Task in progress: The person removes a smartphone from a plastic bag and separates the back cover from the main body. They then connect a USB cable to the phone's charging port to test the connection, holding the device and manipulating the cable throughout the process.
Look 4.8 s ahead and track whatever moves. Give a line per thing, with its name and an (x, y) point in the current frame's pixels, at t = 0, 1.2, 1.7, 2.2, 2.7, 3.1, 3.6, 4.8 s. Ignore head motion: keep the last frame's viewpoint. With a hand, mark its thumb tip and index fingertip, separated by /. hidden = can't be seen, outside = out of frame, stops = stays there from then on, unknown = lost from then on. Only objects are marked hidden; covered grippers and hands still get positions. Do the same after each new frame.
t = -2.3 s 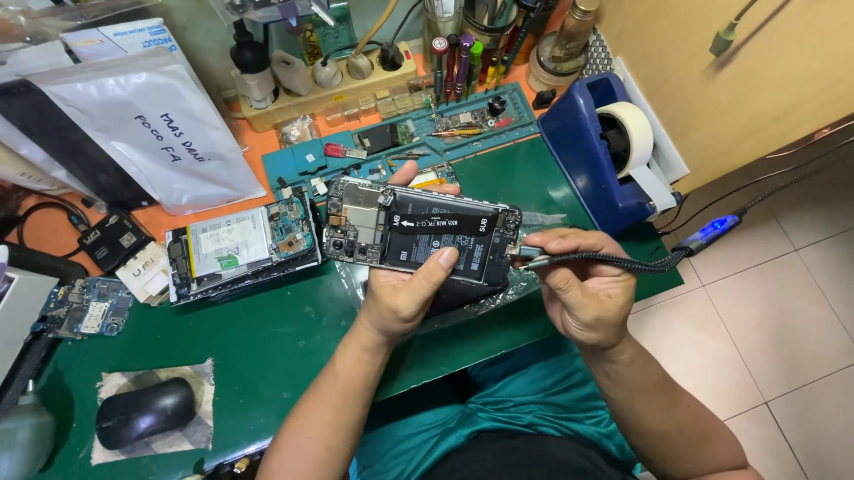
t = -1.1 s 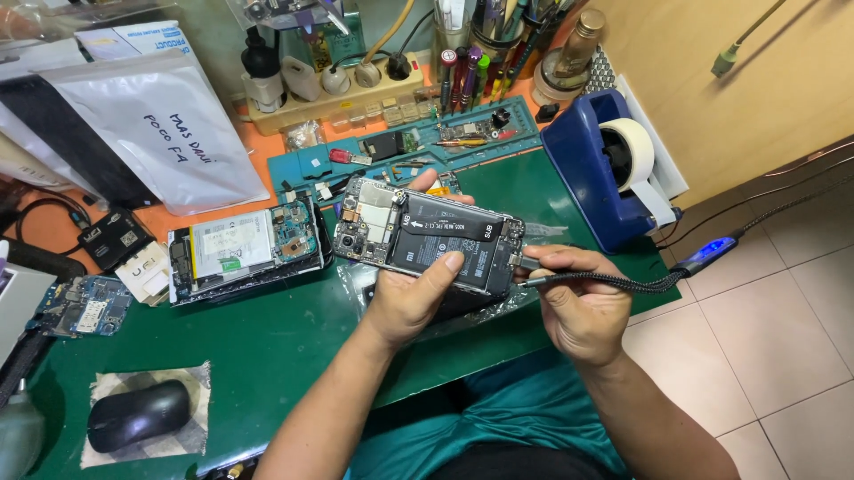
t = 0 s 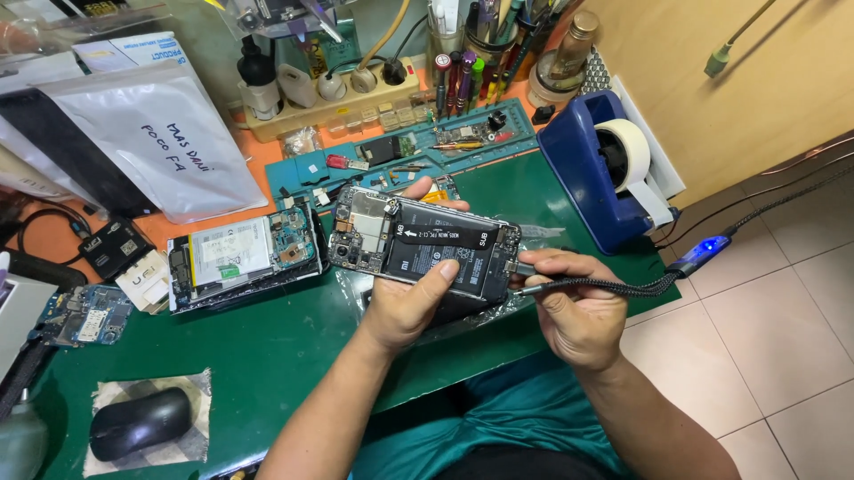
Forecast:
braided multi-head USB cable with blue-lit meter: (701, 255) (637, 243) stops
left hand: (456, 264)/(423, 183) (446, 263)/(418, 187) (451, 269)/(427, 194) (452, 267)/(431, 194) (436, 257)/(438, 200) (447, 272)/(446, 213) (424, 250)/(443, 201) (422, 247)/(436, 204)
right hand: (535, 278)/(546, 266) (495, 341)/(481, 325) (507, 249)/(495, 235) (504, 245)/(498, 244) (500, 273)/(500, 282) (505, 278)/(499, 279) (507, 282)/(497, 281) (499, 285)/(493, 288)

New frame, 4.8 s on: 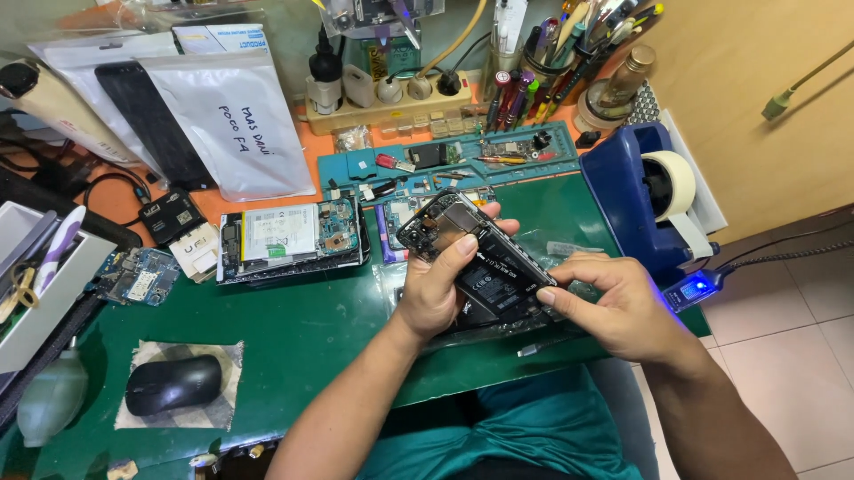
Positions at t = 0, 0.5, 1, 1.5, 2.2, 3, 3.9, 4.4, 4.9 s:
braided multi-head USB cable with blue-lit meter: (690, 289) (690, 289) (689, 276) (686, 273) (686, 274) (716, 284) (705, 283) (700, 279) (697, 275)
left hand: (475, 246)/(492, 208) (462, 231)/(477, 192) (449, 217)/(465, 182) (450, 218)/(465, 182) (443, 214)/(459, 182) (447, 218)/(460, 185) stops
right hand: (543, 293)/(536, 295) (550, 291)/(547, 259) (543, 310)/(548, 294) (541, 297)/(548, 286) (554, 306)/(556, 282) (549, 290)/(556, 293) (543, 292)/(549, 292) stops

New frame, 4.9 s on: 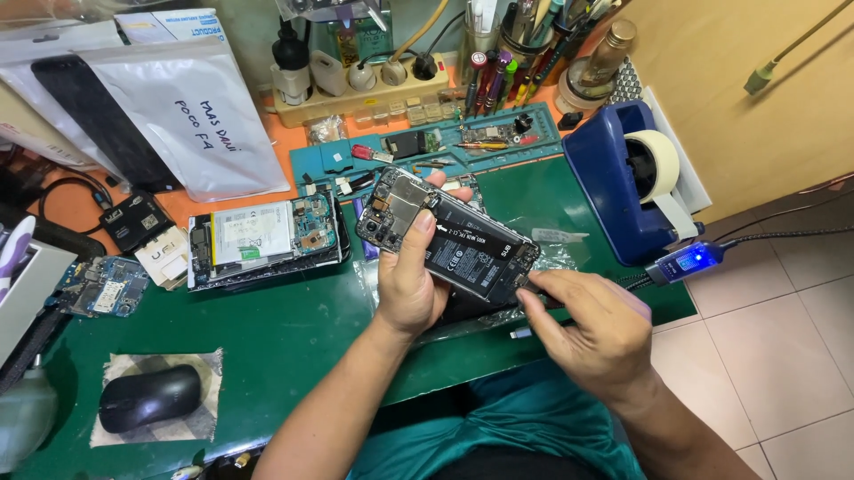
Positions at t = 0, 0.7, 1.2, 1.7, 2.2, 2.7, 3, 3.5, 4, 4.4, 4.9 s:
opened smartphone with exposed black battery: (447, 236) (456, 243) (456, 241) (460, 244) (458, 243) (458, 241) (463, 242) (499, 265) (506, 271) (500, 267) (481, 239)
braided multi-head USB cable with blue-lit meter: (685, 261) (678, 265) (676, 267) (676, 262) (668, 259) (721, 248) (728, 239) (723, 222) (723, 222) (723, 222) (736, 227)
left hand: (428, 216)/(438, 178) (464, 249)/(451, 182) (464, 244)/(446, 177) (466, 246)/(450, 178) (464, 244)/(448, 177) (464, 242)/(477, 202) (475, 247)/(471, 205) (508, 275)/(512, 243) (511, 281)/(513, 242) (510, 272)/(508, 234) (479, 248)/(477, 217)
right hand: (523, 286)/(532, 281) (531, 292)/(539, 281) (529, 292)/(540, 281) (536, 299)/(546, 284) (534, 302)/(542, 289) (572, 269)/(580, 260) (569, 264)/(581, 242) (530, 254)/(527, 234) (527, 259)/(534, 253) (545, 264)/(555, 222) (614, 301)/(617, 292)

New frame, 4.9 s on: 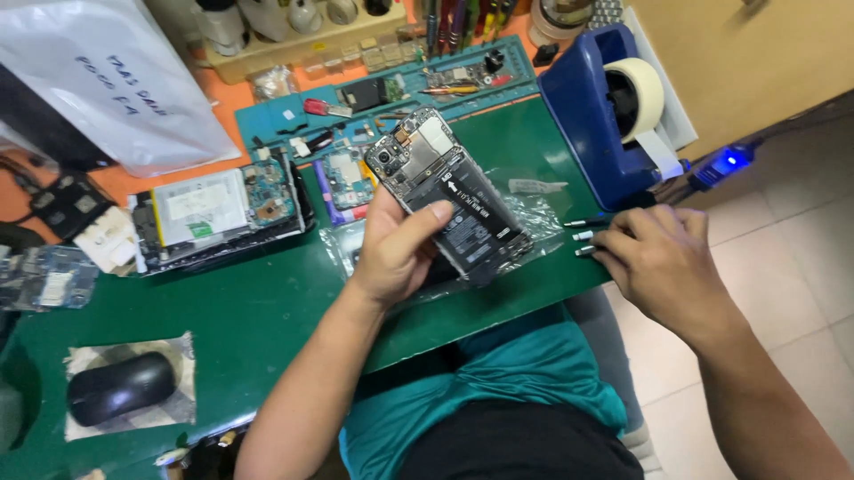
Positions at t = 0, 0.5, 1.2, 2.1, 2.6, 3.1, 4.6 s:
opened smartphone with exposed black battery: (448, 197) (423, 179) (406, 165) (414, 167) (420, 177) (422, 178) (394, 155)
braided multi-head USB cable with blue-lit meter: (723, 164) (699, 252) (716, 233) (711, 176) (660, 208) (649, 201) (635, 143)
left hand: (446, 208)/(442, 173) (426, 197)/(388, 124) (409, 190)/(377, 117) (419, 193)/(388, 124) (421, 200)/(402, 126) (426, 204)/(394, 131) (407, 187)/(417, 197)
right hand: (595, 251)/(598, 242) (530, 242)/(532, 230) (564, 229)/(583, 203) (581, 255)/(584, 228) (552, 259)/(542, 250) (532, 236)/(519, 241) (505, 196)/(503, 170)

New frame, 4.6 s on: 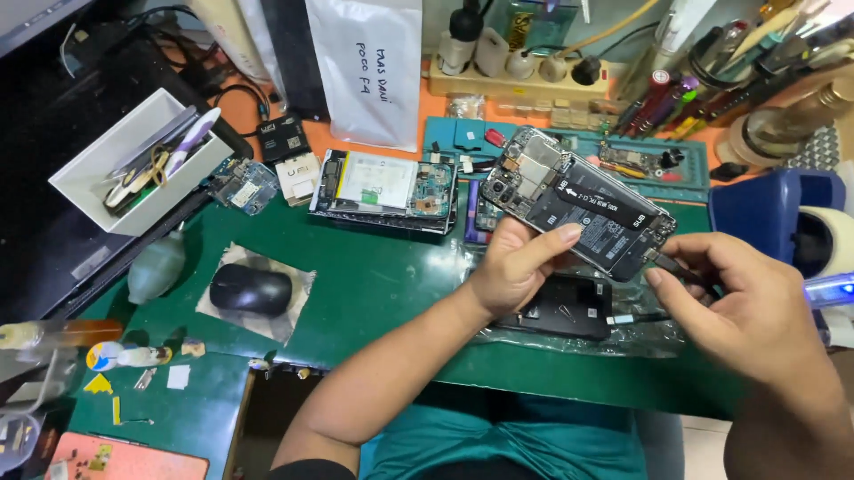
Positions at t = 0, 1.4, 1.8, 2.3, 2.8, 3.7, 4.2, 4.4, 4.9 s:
opened smartphone with exposed black battery: (578, 204) (568, 198) (572, 196) (558, 187) (563, 187) (549, 193) (570, 187) stops
braided multi-head USB cable with blue-lit meter: (830, 289) (838, 257) (829, 255) (844, 257) outside outside stops
left hand: (575, 234)/(581, 246) (567, 221)/(570, 182) (573, 215)/(578, 172) (557, 211)/(557, 172) (566, 207)/(559, 154) (550, 224)/(550, 183) (573, 206)/(574, 160) (568, 212)/(566, 163) (579, 214)/(585, 178)
right hand: (658, 281)/(665, 258) (649, 252)/(659, 242) (645, 255)/(655, 245) (684, 247)/(668, 228) (674, 235)/(670, 241) (672, 234)/(669, 240) (670, 236)/(665, 244) stops

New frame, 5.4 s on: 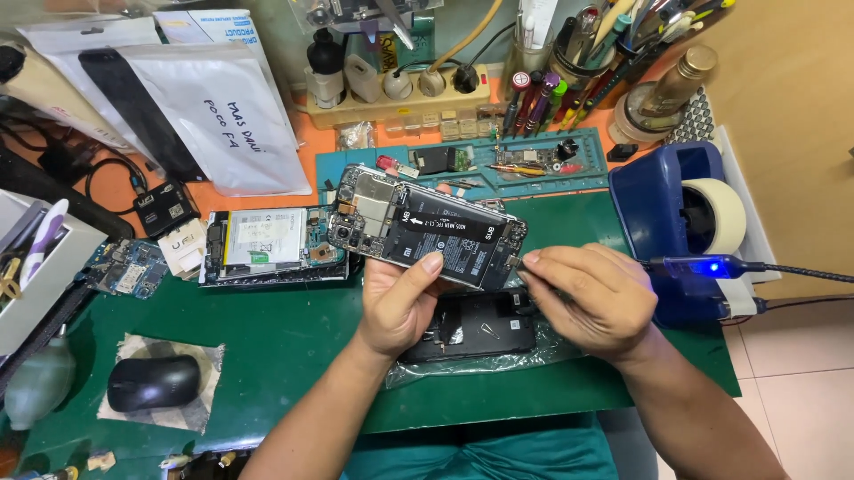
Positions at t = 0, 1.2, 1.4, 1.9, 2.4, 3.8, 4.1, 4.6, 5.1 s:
opened smartphone with exposed black battery: (427, 229) (430, 231) (430, 231) (429, 230) (429, 230) (440, 233) (426, 239) (415, 373) (398, 470)
braided multi-head USB cable with blue-lit meter: (694, 268) (701, 269) (701, 269) (699, 268) (698, 267) (691, 273) (805, 343) (771, 386) outside
left hand: (436, 251)/(430, 202) (439, 256)/(430, 207) (439, 257)/(433, 207) (438, 254)/(431, 206) (441, 255)/(431, 203) (445, 256)/(445, 217) (433, 264)/(442, 238) (420, 387)/(457, 340) (403, 471)/(444, 460)
right hand: (525, 263)/(525, 268) (528, 268)/(528, 269) (528, 268)/(528, 269) (526, 267)/(526, 267) (527, 266)/(527, 267) (526, 277)/(535, 265) (577, 297)/(593, 299) (593, 366)/(599, 347) outside

